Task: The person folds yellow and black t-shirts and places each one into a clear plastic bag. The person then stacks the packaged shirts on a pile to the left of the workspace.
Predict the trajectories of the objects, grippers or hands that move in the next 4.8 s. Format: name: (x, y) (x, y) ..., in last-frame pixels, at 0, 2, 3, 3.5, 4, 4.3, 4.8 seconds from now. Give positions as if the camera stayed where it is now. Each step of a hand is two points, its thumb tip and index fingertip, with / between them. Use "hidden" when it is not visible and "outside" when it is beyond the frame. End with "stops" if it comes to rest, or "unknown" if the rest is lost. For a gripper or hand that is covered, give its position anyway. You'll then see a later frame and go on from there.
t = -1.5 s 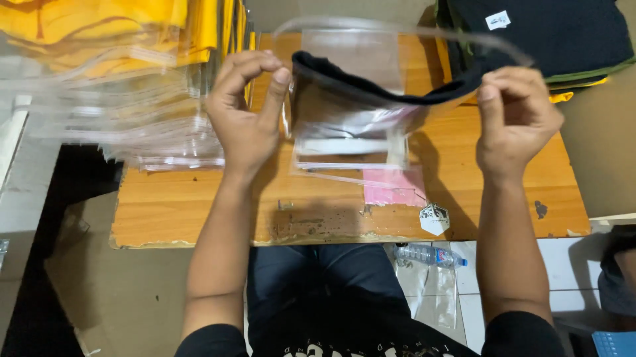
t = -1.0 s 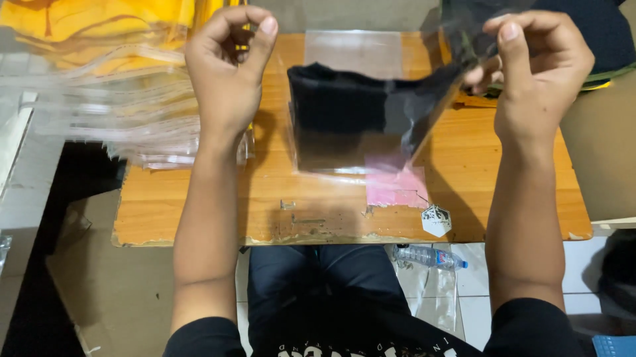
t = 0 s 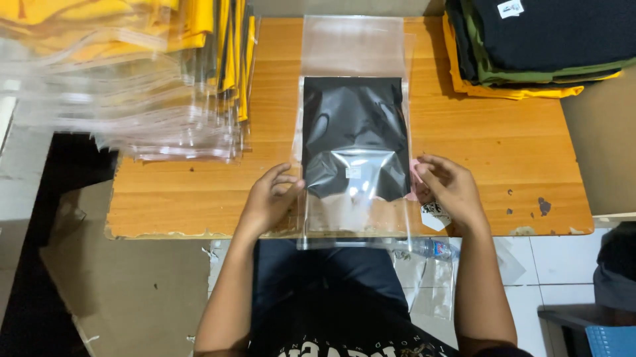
black t-shirt packed in clear bag: (355, 144) outside outside outside outside hidden hidden
black t-shirt with white sticker: (558, 32) (558, 32) (558, 32) outside (455, 118) (372, 155) (362, 138)
left hand: (302, 185)/(291, 164) (246, 178)/(231, 182) (360, 196)/(364, 193) (365, 194)/(369, 191) (365, 137)/(412, 146) (323, 116)/(331, 113) (322, 131)/(302, 108)
right hand: (416, 173)/(419, 161) (461, 62)/(460, 58) (509, 67)/(521, 44) (576, 16)/(567, 22) (539, 124)/(522, 126) (447, 191)/(420, 196) (423, 169)/(416, 158)

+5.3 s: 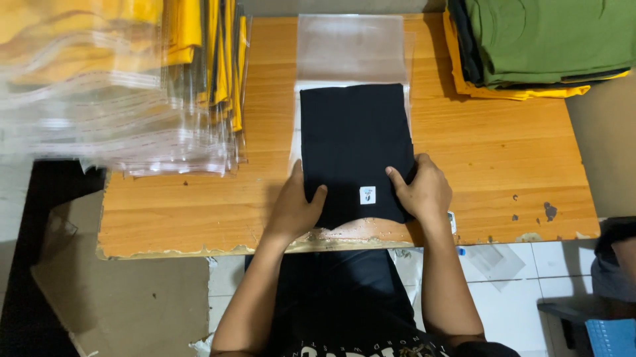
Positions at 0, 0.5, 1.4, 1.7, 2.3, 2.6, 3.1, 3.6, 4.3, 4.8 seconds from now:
black t-shirt with white sticker: (358, 154) (358, 158) (365, 150) (364, 155) (370, 178) (418, 166) (431, 166) (430, 191) (386, 198) (385, 194)
clear plastic bag: hidden hidden hidden hidden hidden (352, 99) (348, 98) (352, 105) (360, 102) (380, 109)
left hand: (326, 185)/(301, 157) (335, 184)/(321, 154) (363, 176)/(370, 142) (347, 134)/(325, 122) (382, 116)/(359, 95) (362, 151)/(357, 112) (332, 140)/(336, 141) (331, 125)/(324, 124) (351, 130)/(362, 108) (360, 144)/(367, 113)
right hand: (391, 170)/(411, 163) (391, 172)/(406, 169) (372, 186)/(379, 135) (378, 187)/(379, 144) (378, 190)/(386, 132) (426, 176)/(431, 120) (444, 177)/(444, 126) (443, 210)/(442, 148) (394, 207)/(396, 155) (400, 197)/(398, 148)

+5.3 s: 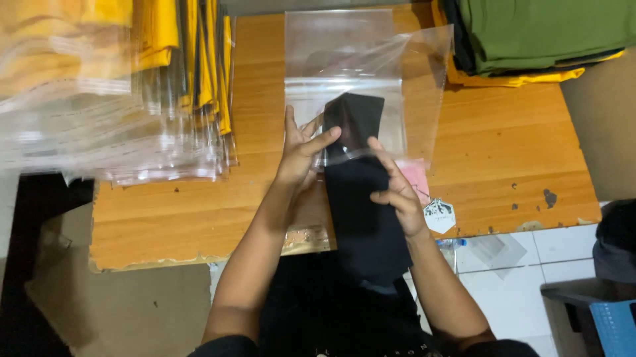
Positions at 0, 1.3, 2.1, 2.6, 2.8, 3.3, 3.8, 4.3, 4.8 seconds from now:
black t-shirt with white sticker: (363, 188) (366, 150) (369, 139) (386, 137) (388, 142) (375, 156) (372, 155) (380, 161) (381, 154)
clear plastic bag: (378, 101) (369, 116) (368, 123) (379, 142) (381, 147) (375, 156) (368, 150) (375, 160) (378, 154)
left hand: (338, 130)/(289, 109) (357, 171)/(321, 137) (316, 152)/(318, 151) (331, 166)/(345, 174) (320, 164)/(327, 171) (370, 144)/(324, 97) (334, 141)/(306, 128) (315, 159)/(315, 158) (306, 159)/(311, 160)
right hand: (385, 195)/(385, 142) (384, 153)/(391, 104) (383, 144)/(388, 95) (407, 133)/(412, 85) (396, 139)/(403, 91) (381, 163)/(369, 109) (365, 159)/(382, 118) (335, 157)/(339, 127) (329, 138)/(332, 106)

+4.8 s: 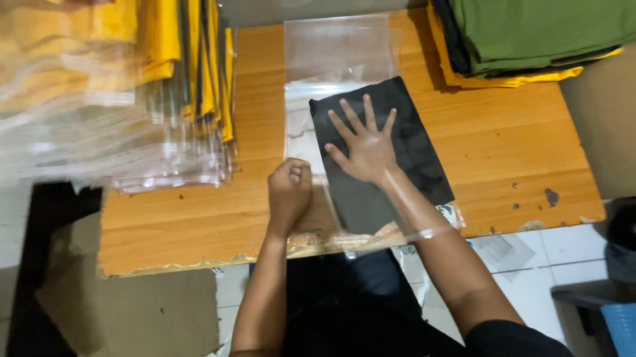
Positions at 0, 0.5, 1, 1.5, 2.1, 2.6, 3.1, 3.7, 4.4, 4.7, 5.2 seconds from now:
black t-shirt with white sticker: (381, 159) (379, 171) (372, 167) (372, 172) (371, 171) (364, 171) (361, 169) (355, 176) (354, 188) (356, 169) (367, 110)
clear plastic bag: (378, 159) (376, 173) (372, 170) (370, 172) (371, 173) (361, 171) (360, 172) (353, 181) (354, 189) (356, 165) (366, 98)
left hand: (307, 165)/(312, 166) (311, 130)/(311, 121) (340, 125)/(336, 91) (339, 128)/(336, 89) (355, 137)/(334, 101) (352, 129)/(348, 94) (307, 205)/(324, 200) (309, 256)/(308, 238) (307, 252)/(310, 255) (281, 184)/(281, 187) outside/(214, 1)
right hand: (329, 144)/(331, 113) (324, 190)/(310, 156) (343, 211)/(354, 140) (353, 228)/(372, 147) (360, 236)/(379, 157) (360, 269)/(382, 195) (457, 206)/(452, 193) (429, 228)/(422, 228) (432, 214)/(429, 216) (459, 150)/(462, 158) outside

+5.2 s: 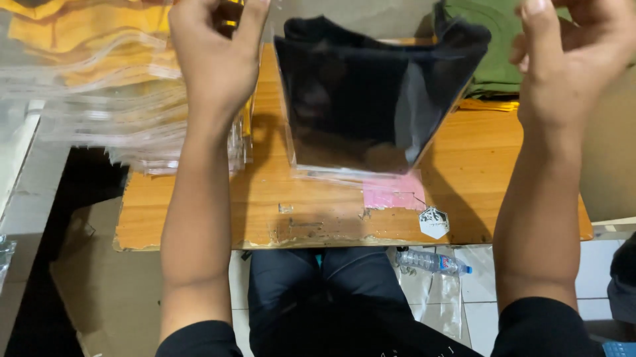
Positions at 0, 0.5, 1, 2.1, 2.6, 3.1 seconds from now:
black t-shirt with white sticker: (366, 99) (356, 114) (355, 143) outside outside outside
clear plastic bag: (366, 89) (356, 114) (354, 158) (186, 27) outside (100, 7)
left hand: outside/(257, 10) (273, 76)/(279, 86) (287, 185)/(283, 168) outside outside unknown
right hand: outside/(541, 13) (467, 101)/(475, 102) (420, 189)/(422, 181) outside outside (342, 54)/(348, 38)

